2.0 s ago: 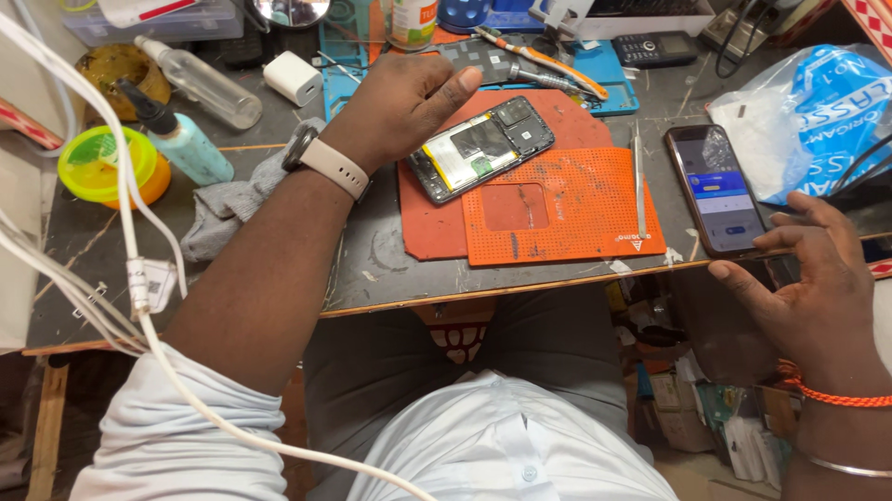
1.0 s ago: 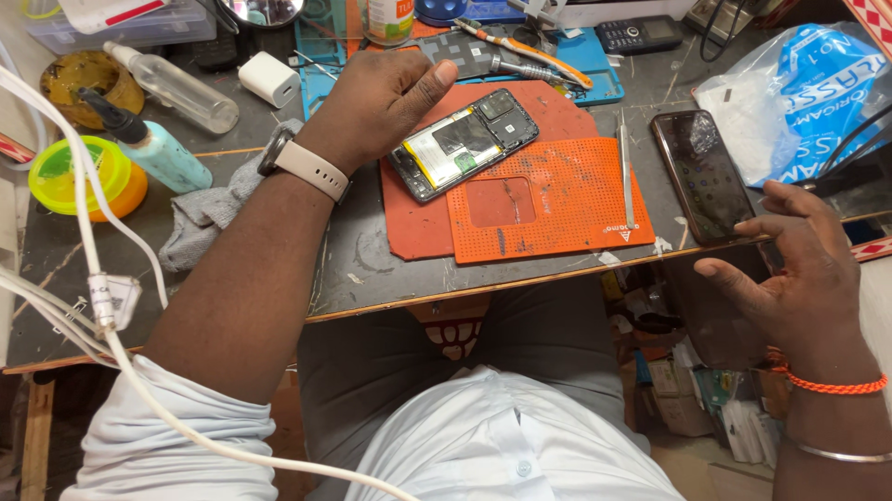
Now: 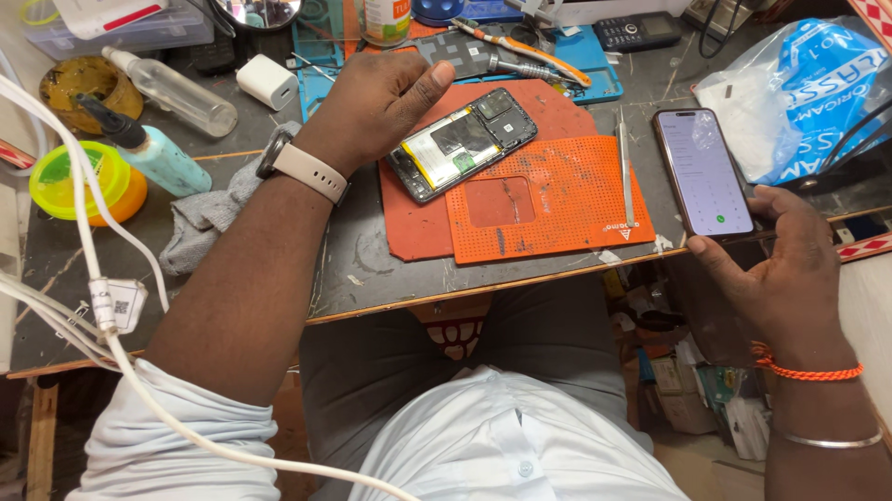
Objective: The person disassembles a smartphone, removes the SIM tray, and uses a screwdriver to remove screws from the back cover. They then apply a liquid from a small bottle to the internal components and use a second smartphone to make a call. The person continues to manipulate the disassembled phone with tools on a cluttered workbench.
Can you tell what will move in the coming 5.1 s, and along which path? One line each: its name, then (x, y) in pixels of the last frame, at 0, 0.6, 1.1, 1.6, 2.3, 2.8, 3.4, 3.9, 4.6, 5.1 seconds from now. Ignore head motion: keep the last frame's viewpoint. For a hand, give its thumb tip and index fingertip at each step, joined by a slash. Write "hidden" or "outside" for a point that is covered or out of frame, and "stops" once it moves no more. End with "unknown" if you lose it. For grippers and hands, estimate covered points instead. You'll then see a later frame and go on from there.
right hand: (692, 248)/(762, 209) (691, 246)/(757, 182) (685, 249)/(764, 180) (688, 250)/(767, 188) (676, 272)/(726, 198) (698, 246)/(767, 194) (694, 259)/(766, 223) (693, 265)/(759, 230) (665, 176)/(717, 85) (660, 183)/(718, 84)

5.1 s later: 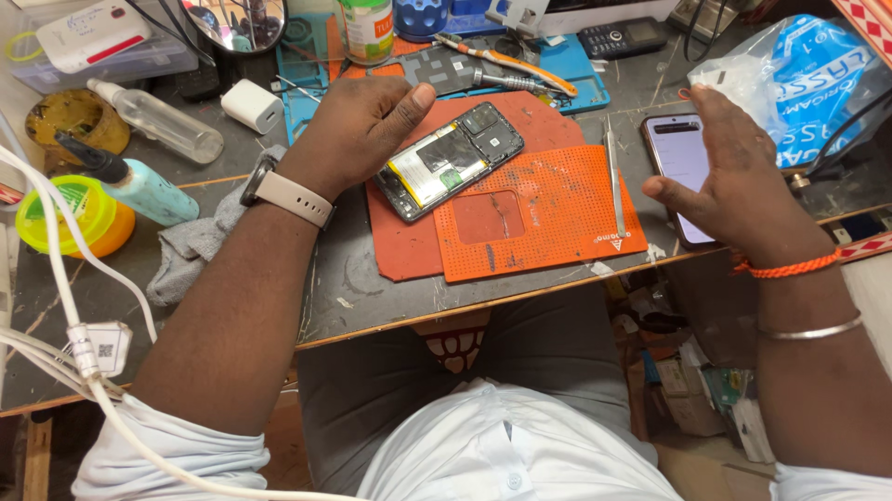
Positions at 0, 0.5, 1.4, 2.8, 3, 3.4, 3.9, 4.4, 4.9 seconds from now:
right hand: (645, 192)/(698, 92) (653, 201)/(703, 97) (684, 263)/(759, 165) (674, 276)/(740, 200) (677, 266)/(738, 200) (678, 272)/(731, 204) (670, 286)/(720, 199) (692, 261)/(757, 229) (652, 267)/(712, 189)

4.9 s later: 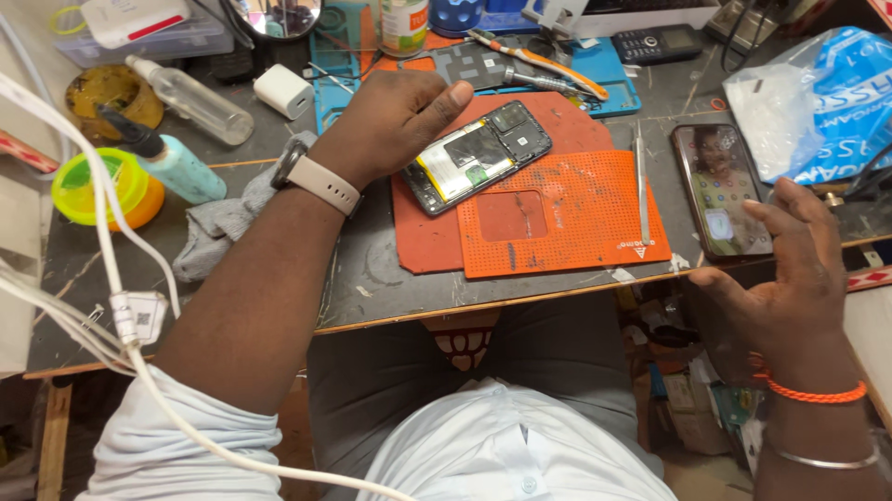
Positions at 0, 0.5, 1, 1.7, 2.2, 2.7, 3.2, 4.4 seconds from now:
opened smartphone with yellow-edged battery: (477, 156) (477, 156) (483, 153) (487, 180) (487, 193) (485, 215) (495, 223) (495, 225)
metal tweezers: (643, 184) (639, 175) (641, 156) (686, 137) (636, 198) (637, 197) (602, 236) (579, 240)
left hand: (467, 91)/(429, 126) (476, 101)/(434, 130) (492, 142)/(453, 120) (511, 178)/(468, 128) (526, 200)/(516, 127) (486, 144)/(471, 132) (510, 148)/(493, 137) (506, 151)/(494, 139)
right hand: (681, 275)/(750, 201) (609, 192)/(641, 166) (651, 178)/(655, 151) (640, 151)/(647, 140) (595, 172)/(605, 163) (599, 166)/(611, 163) (548, 190)/(565, 186) (539, 198)/(550, 197)

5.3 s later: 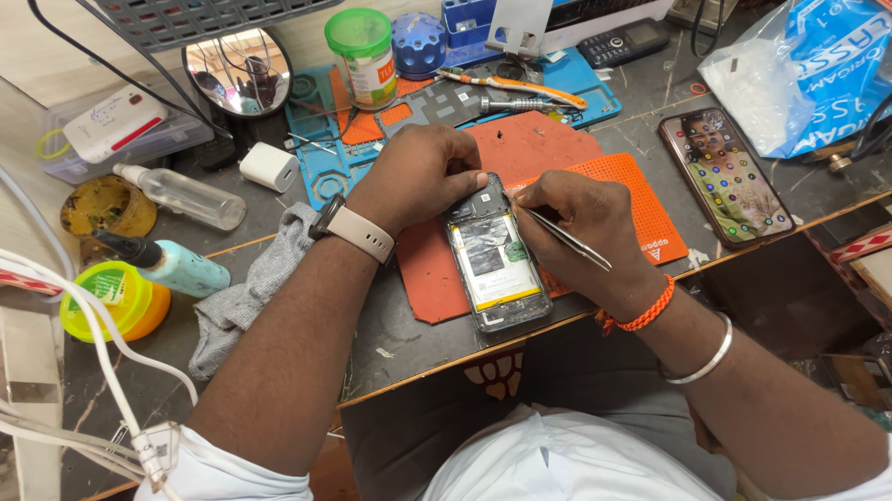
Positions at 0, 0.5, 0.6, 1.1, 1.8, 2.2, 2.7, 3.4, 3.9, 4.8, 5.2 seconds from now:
opened smartphone with yellow-edged battery: (495, 253) (494, 251) (493, 252) (496, 253) (494, 252) (485, 257) (491, 255) (375, 328) (300, 446) (497, 263) (486, 268)
metal tweezers: (563, 235) (582, 229) (575, 231) (568, 224) (609, 187) (584, 191) (569, 189) hidden hidden (519, 167) (519, 167)
opened Nokia smartphone with white battery: hidden hidden hidden hidden hidden hidden hidden outside outside (394, 315) (605, 198)
left hand: (484, 182)/(470, 175) (480, 181)/(465, 175) (479, 181)/(465, 175) (481, 183)/(466, 176) (482, 182)/(468, 173) (476, 187)/(461, 174) (481, 188)/(466, 175) (389, 230)/(364, 211) outside (476, 212)/(453, 180) (512, 238)/(444, 180)
right hand: (512, 207)/(525, 206) (522, 207)/(532, 206) (518, 210)/(526, 206) (516, 203)/(526, 202) (538, 175)/(549, 170) (509, 191)/(517, 181) (501, 190)/(513, 188) unknown

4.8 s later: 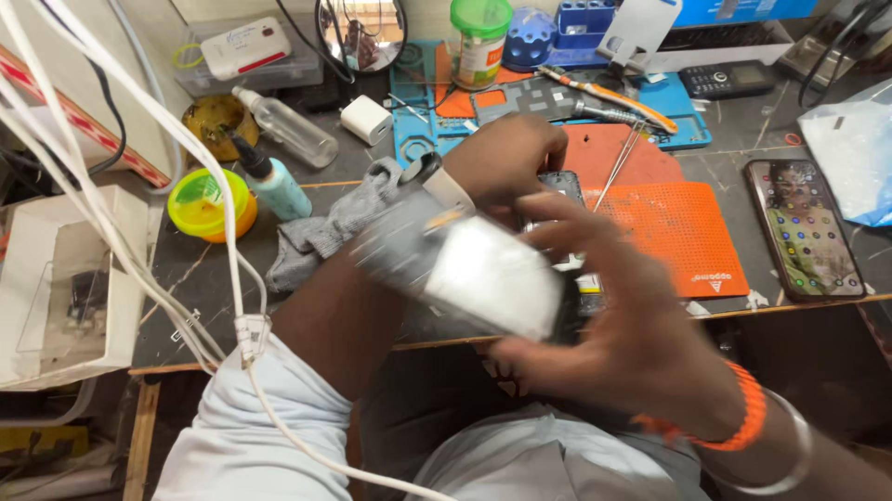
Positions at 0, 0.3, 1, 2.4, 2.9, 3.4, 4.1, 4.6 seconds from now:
opened smartphone with yellow-edged battery: (571, 250) (562, 252) (490, 214) stops
metal tweezers: (616, 170) (616, 170) (571, 141) (557, 110) stops
opened Nokia smartphone with white battery: (467, 271) (689, 218) (618, 210) (622, 214) (623, 213) (608, 181) (602, 179) (601, 179)
grey precision screwdriver: (613, 114) (613, 114) (613, 114) (676, 66) (727, 174) (695, 203) (651, 184) (642, 182)
left hand: (556, 202)/(541, 168) (587, 234)/(535, 164) (557, 155)/(544, 117) (556, 136)/(549, 96) (615, 289)/(636, 194) (586, 252)/(614, 183) (586, 248)/(612, 179) (586, 247)/(602, 182)
right hand: (509, 352)/(537, 215) (670, 264)/(764, 193) (622, 143)/(633, 118) (699, 83)/(700, 67) (740, 168)/(749, 154) (701, 191)/(733, 164) (634, 186)/(671, 135) (634, 201)/(654, 131)

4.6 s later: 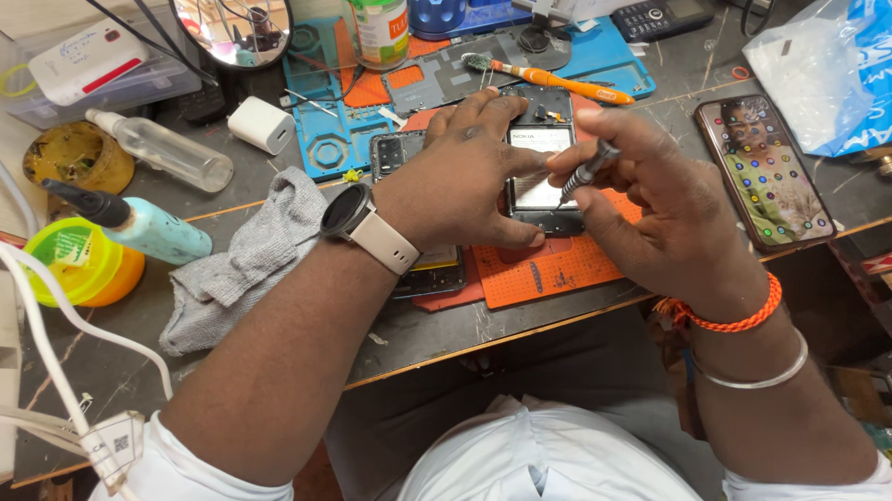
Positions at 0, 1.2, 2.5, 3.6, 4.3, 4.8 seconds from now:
grey precision screwdriver: (585, 170) (576, 167) (585, 177) (620, 199) (614, 198) (579, 217)
left hand: (535, 248)/(544, 169) (534, 250)/(549, 162) (535, 255)/(555, 162) (495, 178)/(485, 180) (487, 222)/(483, 210) (489, 230)/(482, 207)
right hand: (578, 200)/(590, 118) (564, 187)/(586, 100) (579, 215)/(580, 156) (601, 221)/(620, 175) (598, 222)/(612, 178) (585, 247)/(584, 189)

